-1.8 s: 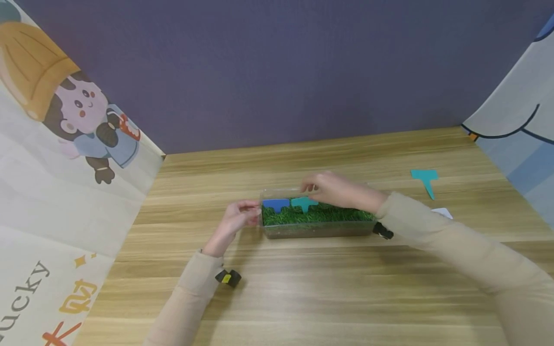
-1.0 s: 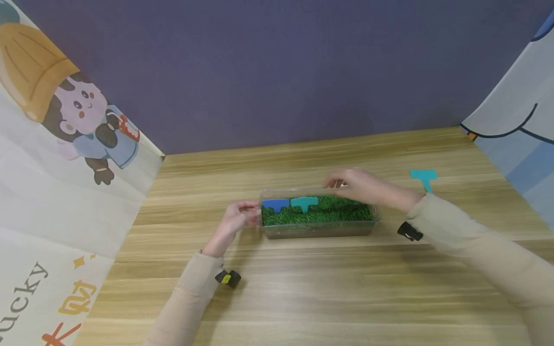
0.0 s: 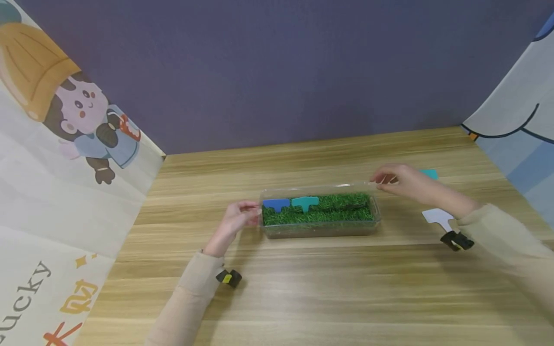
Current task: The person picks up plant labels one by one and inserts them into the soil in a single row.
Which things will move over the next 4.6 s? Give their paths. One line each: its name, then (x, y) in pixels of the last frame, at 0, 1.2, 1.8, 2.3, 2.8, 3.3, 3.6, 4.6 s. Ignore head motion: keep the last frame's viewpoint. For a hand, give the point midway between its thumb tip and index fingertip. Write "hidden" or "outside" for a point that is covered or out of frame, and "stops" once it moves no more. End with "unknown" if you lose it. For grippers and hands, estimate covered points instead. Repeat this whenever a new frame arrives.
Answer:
right hand: (379, 185) (428, 198) (437, 211) (437, 216) (435, 218) (438, 220) (437, 219) (439, 211)

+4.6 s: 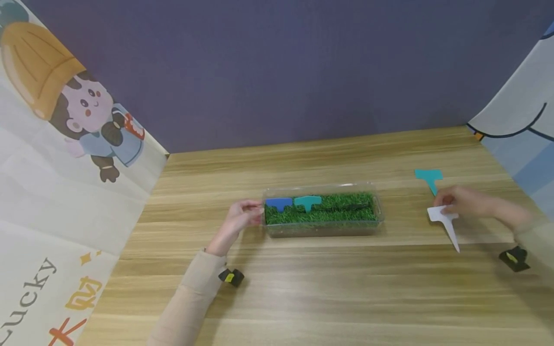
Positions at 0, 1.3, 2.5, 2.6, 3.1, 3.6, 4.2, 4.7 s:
white T-shaped plant label: (445, 218) (419, 198) (375, 185) (371, 185) (356, 188) (343, 192) (337, 196) (337, 197)
right hand: (443, 212) (423, 190) (381, 179) (376, 180) (361, 183) (348, 187) (342, 193) (342, 195)

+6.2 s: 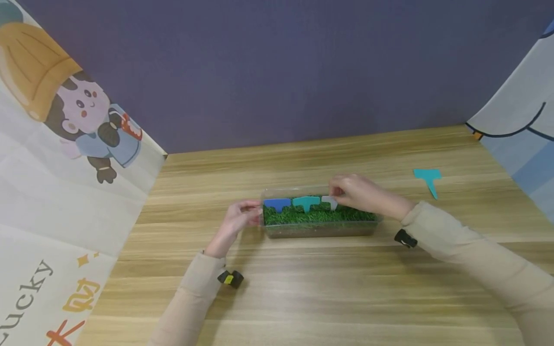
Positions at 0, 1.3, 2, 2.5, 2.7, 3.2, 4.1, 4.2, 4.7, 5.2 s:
right hand: (337, 199) (333, 203) (338, 197) (358, 184) (365, 180) (385, 172) (413, 166) (416, 166) (423, 166) (428, 170)

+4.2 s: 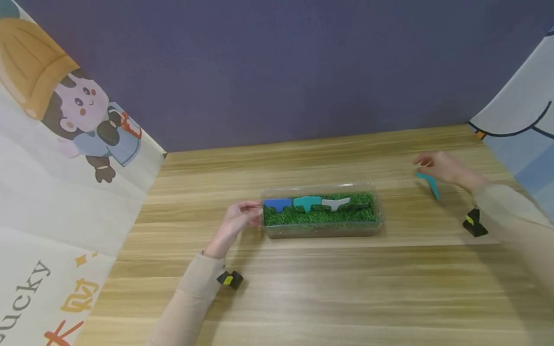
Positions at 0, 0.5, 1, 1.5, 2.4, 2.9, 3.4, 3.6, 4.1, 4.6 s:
teal T-shaped plant label: (430, 180) (430, 180) (435, 177) (437, 162) (432, 173) (433, 176) (433, 178) (439, 157) (438, 136) (423, 157)
left hand: (263, 210) (263, 210) (264, 209) (268, 204) (264, 208) (262, 209) (263, 209) (266, 204) (269, 199) (264, 206)
right hand: (420, 166) (427, 166) (432, 169) (430, 164) (433, 173) unknown

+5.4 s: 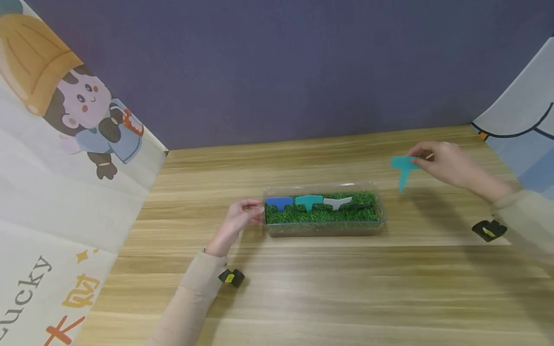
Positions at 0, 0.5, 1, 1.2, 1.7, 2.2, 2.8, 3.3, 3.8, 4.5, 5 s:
teal T-shaped plant label: (406, 168) (397, 171) (386, 173) (381, 178) (372, 186) (368, 193) (365, 199) (363, 200) (361, 199) (360, 199) hidden
right hand: (415, 157) (407, 162) (398, 168) (393, 173) (384, 181) (379, 188) (378, 196) (376, 197) (372, 197) (371, 195) unknown

